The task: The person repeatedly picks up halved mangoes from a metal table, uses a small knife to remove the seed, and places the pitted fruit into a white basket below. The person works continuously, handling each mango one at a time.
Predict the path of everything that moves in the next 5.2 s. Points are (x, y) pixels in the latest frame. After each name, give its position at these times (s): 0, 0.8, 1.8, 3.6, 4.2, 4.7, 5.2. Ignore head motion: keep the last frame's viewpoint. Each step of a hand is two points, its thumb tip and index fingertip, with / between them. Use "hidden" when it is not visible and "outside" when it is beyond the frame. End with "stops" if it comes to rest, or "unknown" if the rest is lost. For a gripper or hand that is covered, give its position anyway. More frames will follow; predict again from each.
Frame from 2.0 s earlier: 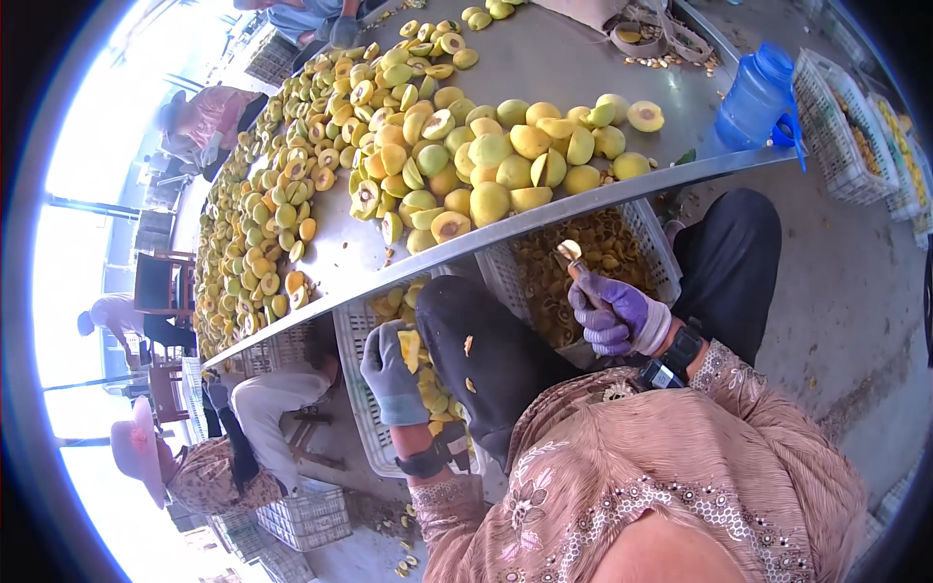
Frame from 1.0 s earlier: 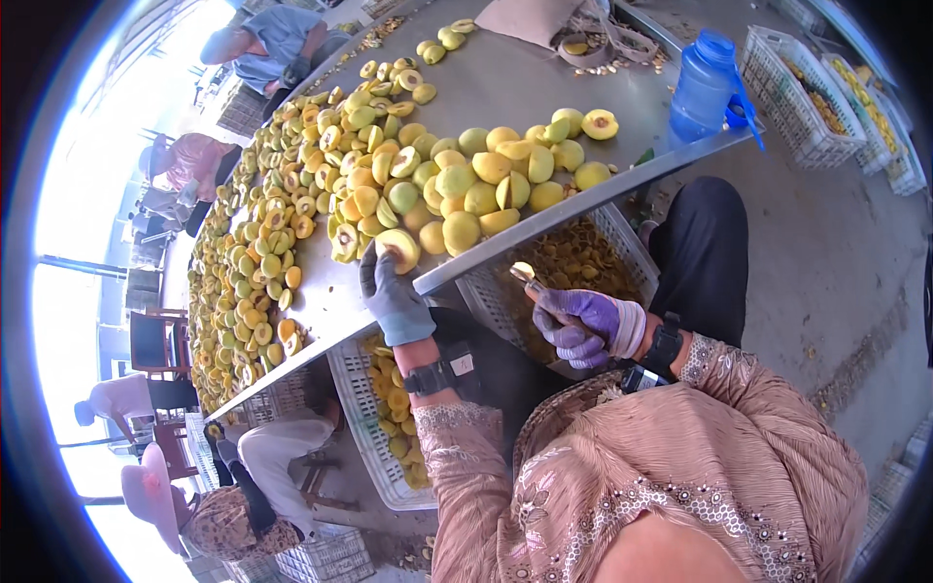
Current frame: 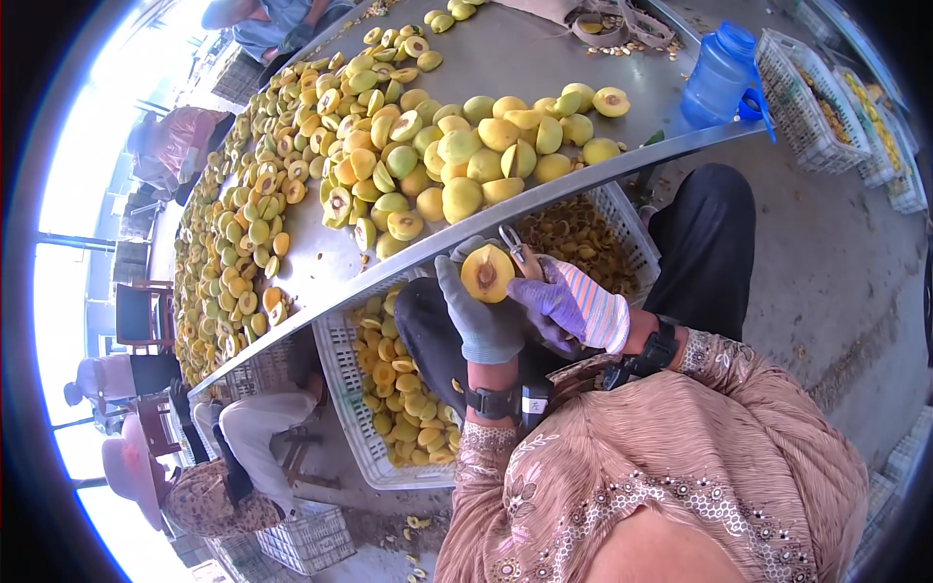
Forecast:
small pitting knife with wooden handle: (522, 255) (516, 298) (510, 303) (549, 275) (544, 257) (490, 287) (502, 248)
yellow-green mango half: hidden hidden hidden hidden (358, 251) (418, 282) (472, 276)
left hand: (435, 264)/(477, 246) (446, 258)/(487, 251) (444, 251)/(489, 253) (384, 220)/(362, 222) (327, 254)/(344, 237) (385, 272)/(379, 241) (461, 279)/(416, 231)
right hand: (512, 288)/(509, 288) (511, 327)/(508, 310) (508, 332)/(503, 338) (555, 291)/(572, 308) (542, 275)/(554, 285) (490, 319)/(493, 319) (479, 287)/(477, 267)

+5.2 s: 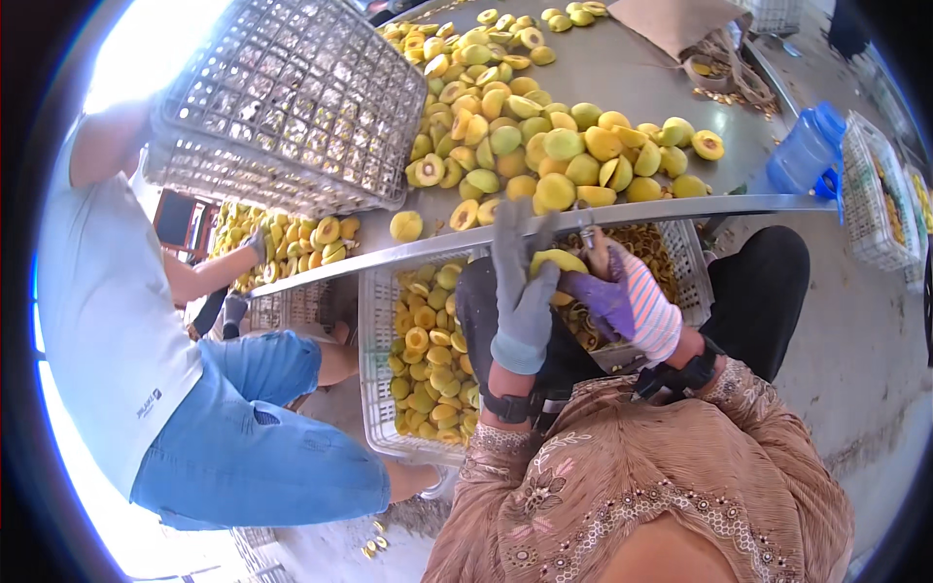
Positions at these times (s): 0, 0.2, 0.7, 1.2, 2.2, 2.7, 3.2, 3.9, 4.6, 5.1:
small pitting knife with wooden handle: (595, 248) (581, 254) (579, 291) (577, 305) (579, 317) (613, 320) (618, 299) (504, 175) (540, 250) (593, 230)
yellow-green mango half: (558, 265) (569, 296) (541, 267) (558, 273) (575, 282) (490, 291) hidden hidden hidden hidden
yellow mango half: (407, 226) (407, 226) (407, 226) (407, 226) (407, 226) (407, 226) (406, 213) (482, 199) (506, 233) (574, 240)
left hand: (547, 266)/(516, 209) (558, 268)/(567, 249) (505, 248)/(524, 249) (521, 264)/(547, 253) (542, 235)/(587, 257) (481, 268)/(472, 258) (421, 212)/(394, 216) (498, 209)/(473, 185) (460, 217)/(492, 205) (527, 251)/(539, 212)
right hand: (566, 277)/(564, 259) (564, 299)/(561, 256) (570, 321)/(568, 324) (572, 336)/(566, 341) (573, 342)/(578, 357) (604, 335)/(626, 343) (610, 314)/(628, 327) (500, 188)/(505, 184) (535, 276)/(528, 281) (571, 245)/(560, 232)

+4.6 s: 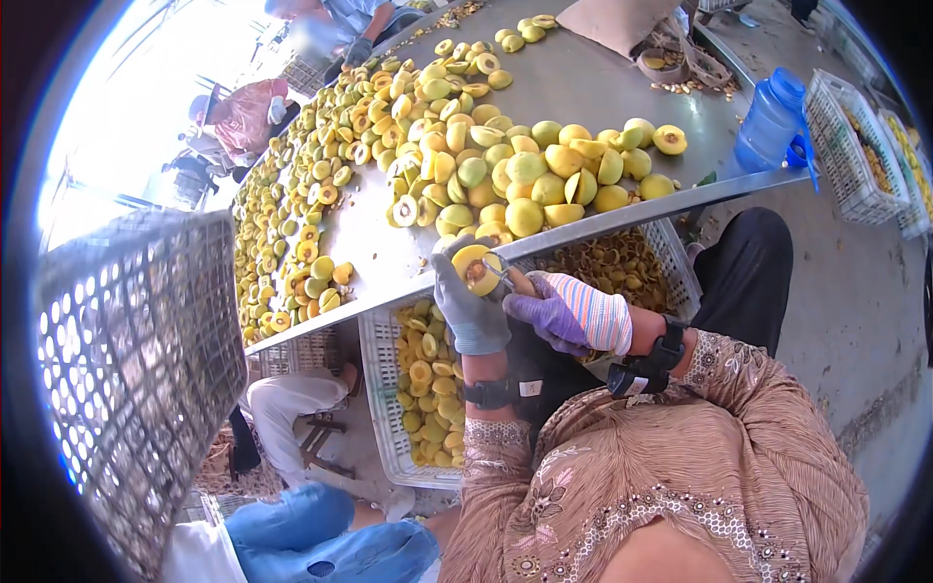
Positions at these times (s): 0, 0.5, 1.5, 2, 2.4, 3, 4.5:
small pitting knife with wooden handle: (512, 278) (558, 252) (541, 311) (539, 322) (548, 323) (564, 338) (540, 305)
yellow mango half: (475, 270) (531, 270) (516, 289) (517, 298) (522, 300) (553, 306) hidden
yellow mango half: (493, 233) (493, 233) (493, 233) (493, 233) (493, 233) (493, 233) (474, 272)
left hand: (434, 257)/(464, 241) (498, 283)/(505, 242) (488, 286)/(498, 278) (479, 297)/(491, 283) (485, 279)/(515, 271) (516, 269)/(572, 278) (439, 259)/(469, 237)
right hand: (509, 305)/(506, 310) (535, 272)/(529, 258) (526, 339)/(530, 328) (523, 355)/(516, 327) (538, 361)/(536, 358) (560, 358)/(582, 380) (535, 341)/(545, 339)

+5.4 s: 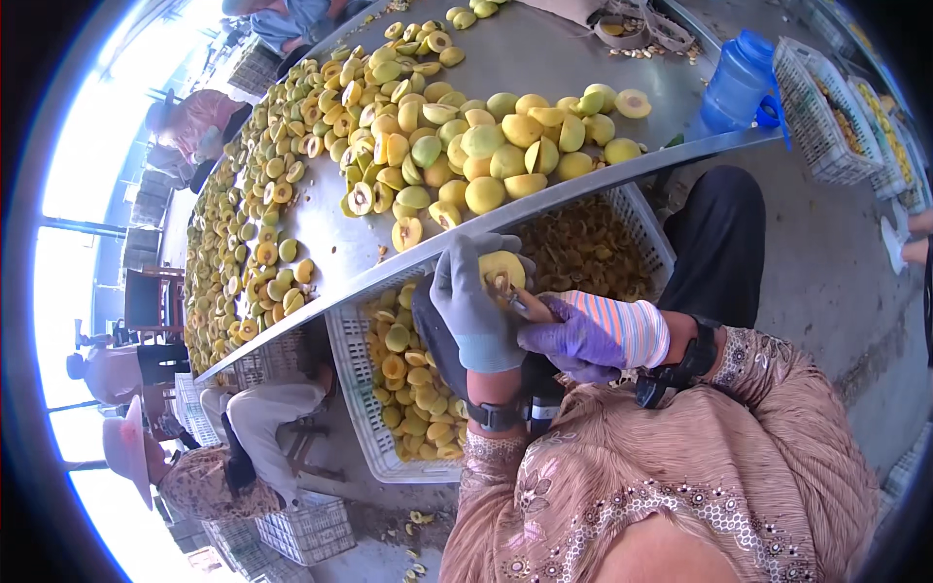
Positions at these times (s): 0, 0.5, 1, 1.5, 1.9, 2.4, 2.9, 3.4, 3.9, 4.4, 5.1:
small pitting knife with wooden handle: (526, 303) (523, 316) (555, 257) (566, 273) (538, 267) (501, 278) (505, 290) (543, 286) (567, 283) (540, 255) (518, 277)
yellow mango half: (407, 233) (407, 233) (407, 233) (408, 233) (406, 235) (459, 249) (481, 262) (462, 274) hidden hidden hidden
yellow mango half: (445, 216) (445, 216) (445, 216) (445, 216) (445, 216) (445, 216) (445, 216) (445, 216) (445, 208) (421, 217) (497, 233)
left hand: (452, 238)/(496, 242) (458, 232)/(499, 239) (488, 264)/(480, 253) (405, 239)/(376, 233) (408, 229)/(401, 219) (439, 242)/(431, 232) (443, 248)/(457, 242) (420, 275)/(439, 258) (443, 228)/(434, 193) (408, 217)/(407, 207) (450, 234)/(451, 235)
right hand: (525, 335)/(536, 345) (533, 354)/(551, 371) (564, 278)/(588, 292) (568, 293)/(588, 303) (538, 297)/(555, 299) (498, 308)/(502, 311) (491, 317)/(487, 308) (564, 302)/(548, 317) (563, 310)/(557, 292) (536, 285)/(553, 288) (504, 299)/(500, 293)

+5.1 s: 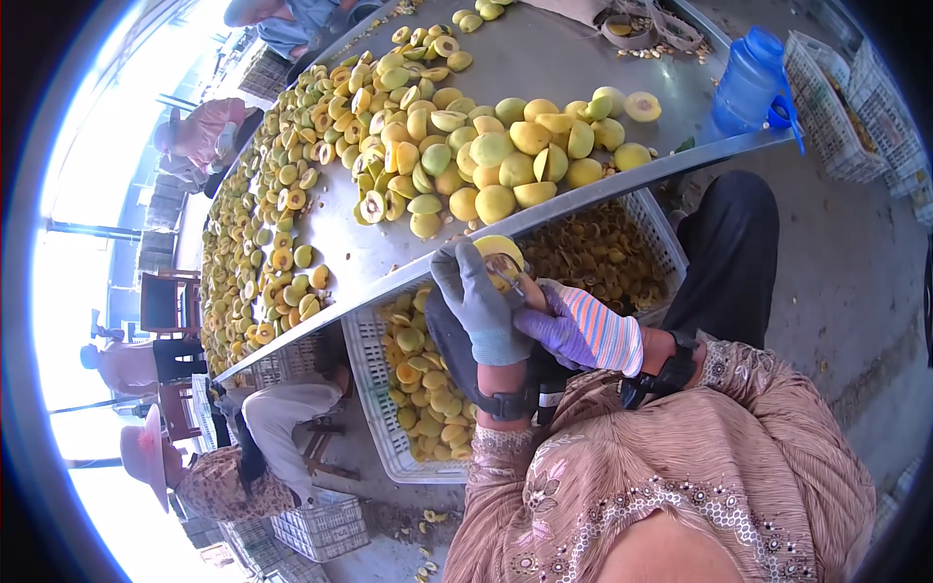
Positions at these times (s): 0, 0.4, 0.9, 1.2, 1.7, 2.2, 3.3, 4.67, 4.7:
small pitting knife with wooden handle: (526, 289) (525, 296) (532, 301) (532, 306) (531, 308) (563, 299) (549, 273) (527, 314) (528, 316)
yellow mango half: (497, 258) (497, 266) (495, 269) (500, 271) (501, 283) (461, 295) hidden hidden hidden
yellow-green mango half: (426, 224) (426, 224) (426, 224) (426, 224) (426, 224) (426, 224) (407, 253) (494, 296) (495, 297)
left hand: (459, 246)/(461, 247) (459, 263)/(459, 258) (462, 278)/(456, 265) (481, 273)/(463, 266) (450, 289)/(480, 251) (418, 284)/(452, 269) (377, 252)/(401, 228) (430, 271)/(497, 271) (432, 270)/(499, 273)
right hand: (511, 312)/(509, 305) (517, 330)/(508, 335) (514, 332)/(513, 324) (529, 346)/(509, 332) (534, 345)/(523, 337) (565, 311)/(586, 322) (555, 298)/(565, 309) (516, 345)/(519, 325) (517, 346)/(519, 323)

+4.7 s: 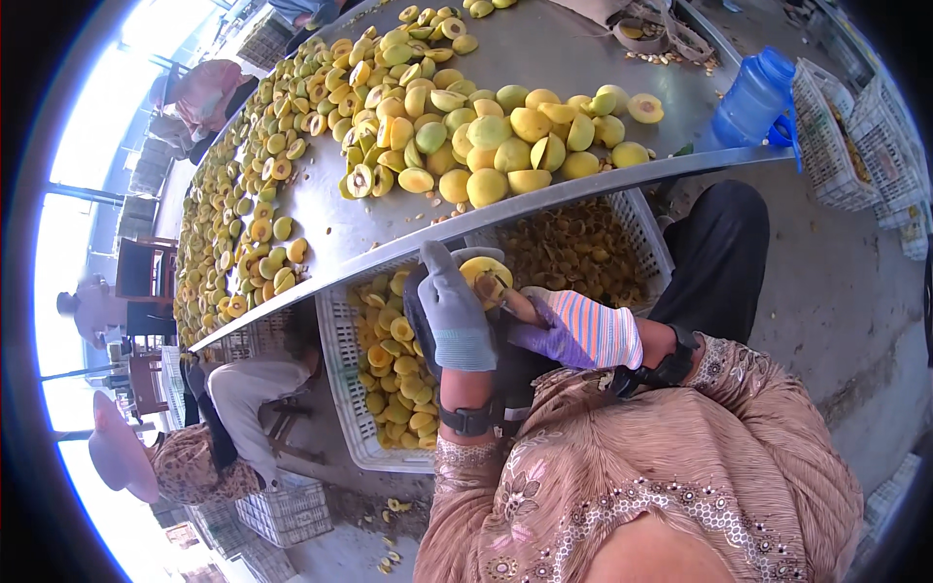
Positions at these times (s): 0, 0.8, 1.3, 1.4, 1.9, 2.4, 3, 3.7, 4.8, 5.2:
small pitting knife with wooden handle: (515, 303) (525, 320) (533, 322) (536, 307) (559, 281) (574, 277) (497, 270) (501, 306) (536, 301) (544, 309)
yellow-green mango half: (485, 278) (511, 290) (523, 289) (484, 275) hidden hidden hidden hidden hidden hidden
yellow mango half: (455, 185) (455, 185) (455, 185) (455, 185) (455, 185) (424, 187) (432, 251) (470, 288) (512, 265) (522, 274)
left hand: (419, 246)/(487, 257) (467, 249)/(519, 269) (468, 247)/(520, 259) (434, 257)/(480, 251) (432, 213)/(414, 184) (428, 186)/(415, 172) (370, 252)/(424, 217) (415, 256)/(478, 256) (498, 229)/(524, 242) (511, 229)/(539, 251)
right hand: (501, 333)/(504, 309) (520, 347)/(536, 356) (539, 334)/(547, 350) (541, 327)/(551, 339) (554, 301)/(573, 319) (564, 289)/(577, 307) (493, 301)/(496, 309) (495, 342)/(488, 313) (542, 331)/(548, 332) (543, 341)/(553, 342)

